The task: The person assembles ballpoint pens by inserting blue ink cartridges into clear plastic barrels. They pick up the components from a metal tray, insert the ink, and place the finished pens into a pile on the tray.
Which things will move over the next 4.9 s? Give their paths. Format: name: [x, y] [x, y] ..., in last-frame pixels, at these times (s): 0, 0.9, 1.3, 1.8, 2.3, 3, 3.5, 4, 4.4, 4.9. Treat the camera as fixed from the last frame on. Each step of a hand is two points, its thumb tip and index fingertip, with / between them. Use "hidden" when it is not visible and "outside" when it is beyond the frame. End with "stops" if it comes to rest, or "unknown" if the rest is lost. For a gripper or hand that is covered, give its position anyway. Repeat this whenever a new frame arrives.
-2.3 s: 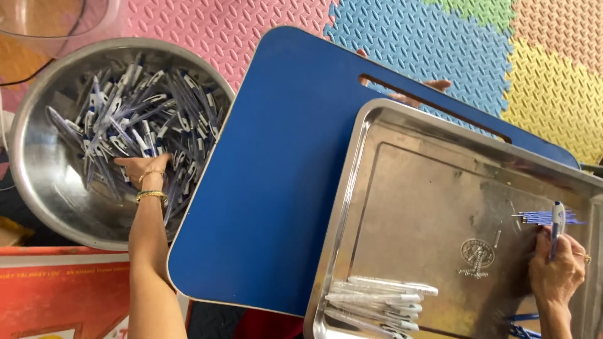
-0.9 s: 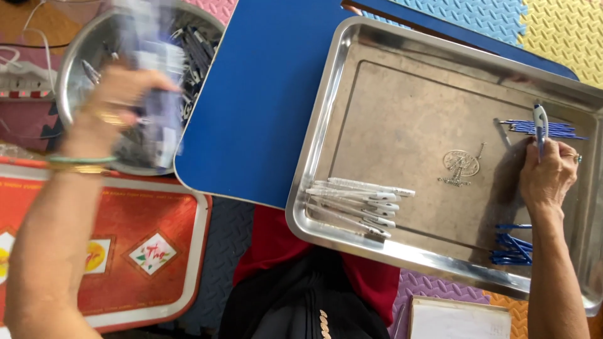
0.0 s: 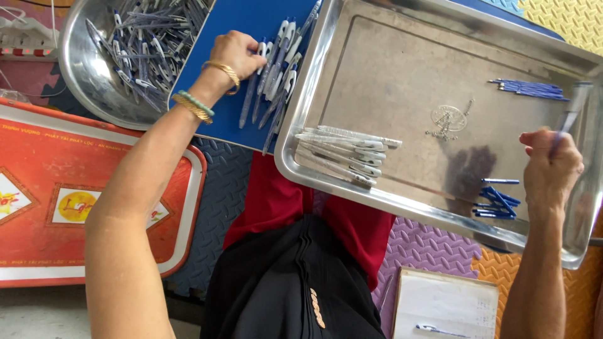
blue and white ballpoint pen: [567, 122] [435, 182] [442, 182] [415, 210] [451, 129] [531, 171] [518, 136] [565, 135] [580, 125] [407, 140]
clear pen barrel with white clip: [253, 83] [346, 147] [355, 156] [356, 163] [354, 173] [354, 157] [367, 142] [405, 95] [342, 128] [336, 126]
thin blue ink cartridge: hidden hidden hidden hidden hidden [418, 146] [449, 148] [499, 139] [515, 120] [513, 119]
dark blue pen plunger: hidden [372, 99] [386, 112] [389, 120] [403, 145] [496, 182] [500, 185] [504, 189] stops
left hand: [266, 60]/[265, 55] [346, 126]/[365, 128] [355, 139]/[373, 139] [364, 151]/[376, 148] [370, 159]/[383, 149] [369, 155]/[382, 147] [388, 146]/[390, 150] [414, 114]/[411, 106] [361, 132]/[359, 134] [375, 158]/[381, 139]
right hand: [547, 130]/[527, 136] [381, 159]/[391, 154] [393, 161]/[400, 156] [377, 170]/[380, 171] [411, 146]/[400, 139] [520, 181]/[515, 180] [484, 142]/[470, 149] [530, 135]/[521, 136] [560, 118]/[548, 124] [405, 145]/[408, 143]

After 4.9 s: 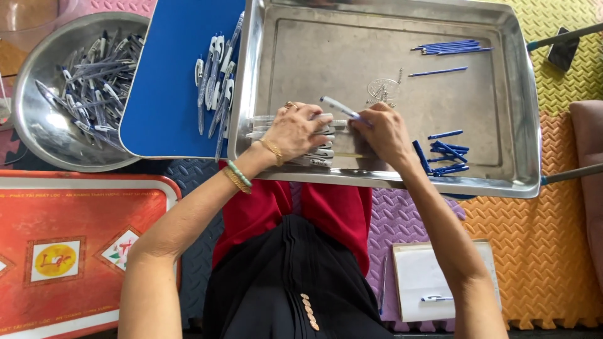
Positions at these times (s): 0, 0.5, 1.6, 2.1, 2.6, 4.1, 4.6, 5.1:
blue and white ballpoint pen: [356, 116] [348, 111] [390, 103] [422, 100] [402, 106] [372, 164] [402, 73] [470, 61]
clear pen barrel with white clip: hidden hidden [202, 70] [195, 62] [271, 97] [316, 133] [335, 151] [347, 124]
dark blue pen plunger: hidden hidden hidden hidden [280, 36] [340, 82] [370, 111] [431, 98]
left hand: [331, 139]/[333, 121] [311, 137]/[314, 126] [226, 85]/[214, 83] [206, 85]/[206, 81] [291, 110]/[290, 88] [336, 132]/[338, 113] [350, 155]/[360, 122] [361, 127]/[361, 128]
right hand: [355, 121]/[358, 119] [345, 123]/[346, 113] [379, 112]/[384, 116] [415, 98]/[391, 115] [344, 109]/[351, 104] [335, 127]/[335, 129] [377, 93]/[368, 105] [451, 70]/[443, 83]

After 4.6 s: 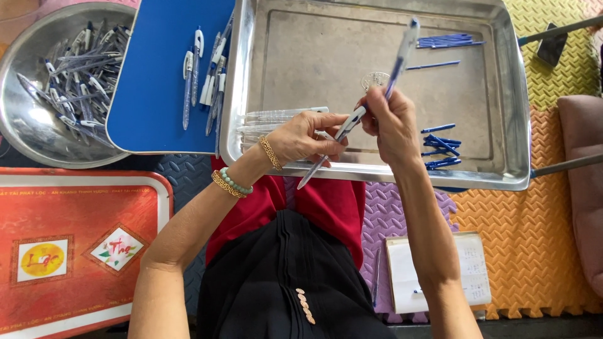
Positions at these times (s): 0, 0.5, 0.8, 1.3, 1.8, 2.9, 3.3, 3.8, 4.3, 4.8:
blue and white ballpoint pen: [398, 68] [465, 56] [467, 97] [471, 98] [412, 83] [461, 84] [447, 94] [423, 48] [364, 83] [374, 77]
clear pen barrel with white clip: [333, 146] [342, 120] [378, 73] [371, 41] [304, 110] [285, 108] stops
thin blue ink cartridge: hidden hidden hidden [405, 81] [387, 94] [439, 61] [439, 61] hidden hidden hidden
dark blue pen plunger: [366, 105] [426, 94] [453, 129] [452, 131] hidden hidden hidden hidden hidden hidden
left hand: [346, 150]/[356, 117] [357, 122]/[357, 124] [375, 80]/[369, 82] [365, 45]/[371, 52] [304, 112]/[306, 109] [349, 138]/[363, 93] [358, 126]/[358, 100] [366, 96]/[368, 94] [310, 102]/[318, 96] [199, 79]/[189, 64]
right hand: [373, 88]/[364, 100] [446, 66]/[438, 78] [454, 106]/[455, 114] [458, 105]/[457, 107] [410, 90]/[408, 82] [449, 96]/[452, 97] [436, 101]/[435, 100] [419, 62]/[415, 59] [365, 95]/[366, 98] [367, 96]/[364, 97]

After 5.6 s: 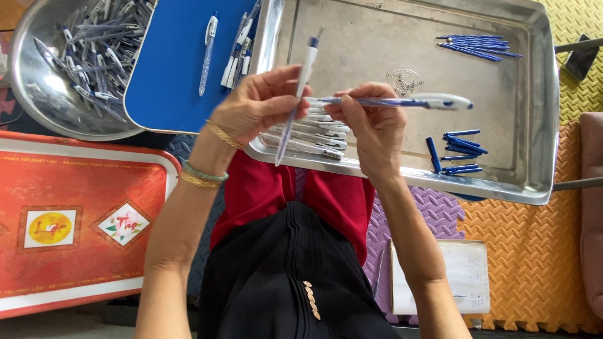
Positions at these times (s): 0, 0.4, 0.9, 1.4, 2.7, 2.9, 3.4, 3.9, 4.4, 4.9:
blue and white ballpoint pen: [396, 102] [400, 102] [385, 139] [423, 135] [432, 77] [414, 72] [521, 79] [426, 80] [511, 71] [515, 72]
clear pen barrel with white clip: [296, 102] [316, 110] [320, 114] [331, 116] [331, 133] [331, 135] [330, 141] [351, 131] [345, 69] [367, 49]
thin blue ink cartridge: hidden hidden hidden hidden hidden hidden [374, 106] [389, 107] [442, 85] [451, 84]
dark blue pen plunger: [313, 42] [334, 53] [338, 59] [359, 57] [372, 92] [405, 96] [467, 105] [452, 135] stops
left hand: [296, 102]/[307, 70] [316, 108]/[328, 88] [324, 113]/[331, 93] [332, 113]/[346, 94] [335, 133]/[353, 110] [335, 137]/[355, 115] [333, 143]/[352, 122] [344, 132]/[363, 114] [349, 96]/[348, 73] [364, 62]/[357, 63]
right hand: [347, 101]/[355, 93] [352, 92]/[360, 89] [337, 110]/[343, 113] [377, 107]/[382, 113] [387, 86]/[370, 84] [375, 90]/[367, 103] [491, 84]/[475, 95] [401, 92]/[392, 95] [485, 68]/[470, 77] [488, 69]/[479, 75]

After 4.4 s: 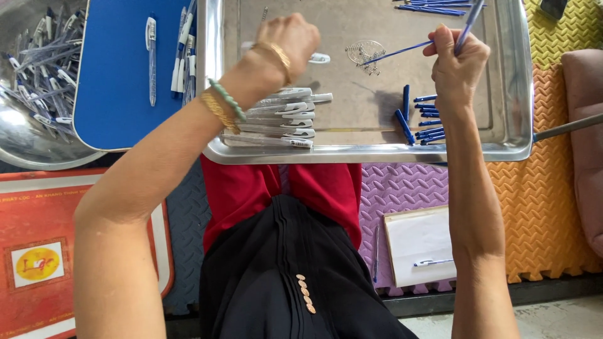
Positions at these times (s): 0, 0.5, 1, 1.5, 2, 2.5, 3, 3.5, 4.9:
blue and white ballpoint pen: [469, 24] [476, 24] [482, 18] [403, 89] [439, 93] [381, 97] [378, 101] [338, 163] [474, 43]
clear pen barrel with white clip: [286, 53] [303, 27] [260, 86] [258, 81] stops
clear pen barrel with white clip: [152, 60] [152, 60] [152, 60] [158, 59] [230, 82] [294, 113] [298, 116] [301, 120] [346, 161]
thin blue ink cartridge: [398, 52] [407, 49] [422, 19] stops
dark blue pen plunger: hidden hidden hidden hidden hidden [301, 58] [305, 62] [310, 66] [426, 82]
left hand: [309, 79]/[303, 55] [317, 40]/[309, 42] [253, 72]/[266, 60] [164, 51]/[154, 46] [231, 80]/[239, 62] [296, 118]/[304, 90] [300, 121]/[306, 91] [306, 119]/[310, 94] [357, 161]/[380, 122]
right hand: [442, 25]/[429, 37] [447, 26]/[439, 33] [467, 16]/[456, 19] [398, 103]/[404, 92] [395, 81]/[387, 90] [321, 95]/[330, 91] [311, 103]/[317, 96] [304, 121]/[305, 124] [453, 52]/[442, 70]

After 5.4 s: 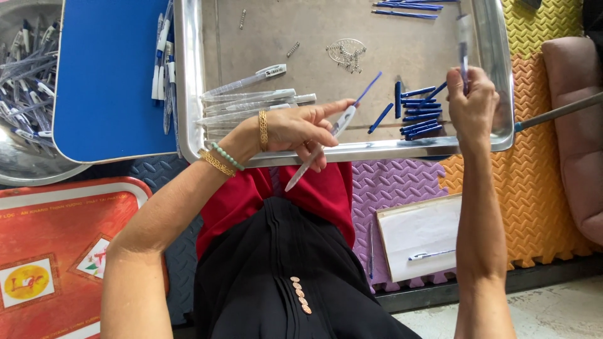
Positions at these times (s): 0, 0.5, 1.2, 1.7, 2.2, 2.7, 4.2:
blue and white ballpoint pen: [464, 62] [427, 18] [435, 20] [467, 10] [303, 34] [382, 35] [350, 18]
clear pen barrel with white clip: [321, 148] [330, 101] [323, 27] [251, 82] [253, 90] stops
thin blue ink cartridge: [364, 93] [380, 58] [393, 39] [408, 15] stops
left hand: [337, 145]/[353, 100] [340, 108]/[356, 73] [333, 47]/[327, 43] [270, 93]/[272, 81] [243, 38]/[237, 28] [323, 47]/[325, 54] [198, 56]/[186, 27]
right hand: [452, 65]/[455, 70] [406, 33]/[399, 45] [418, 14]/[415, 21] [460, 5]/[455, 10] [299, 48]/[301, 36] [365, 63]/[380, 45] [340, 51]/[334, 60]

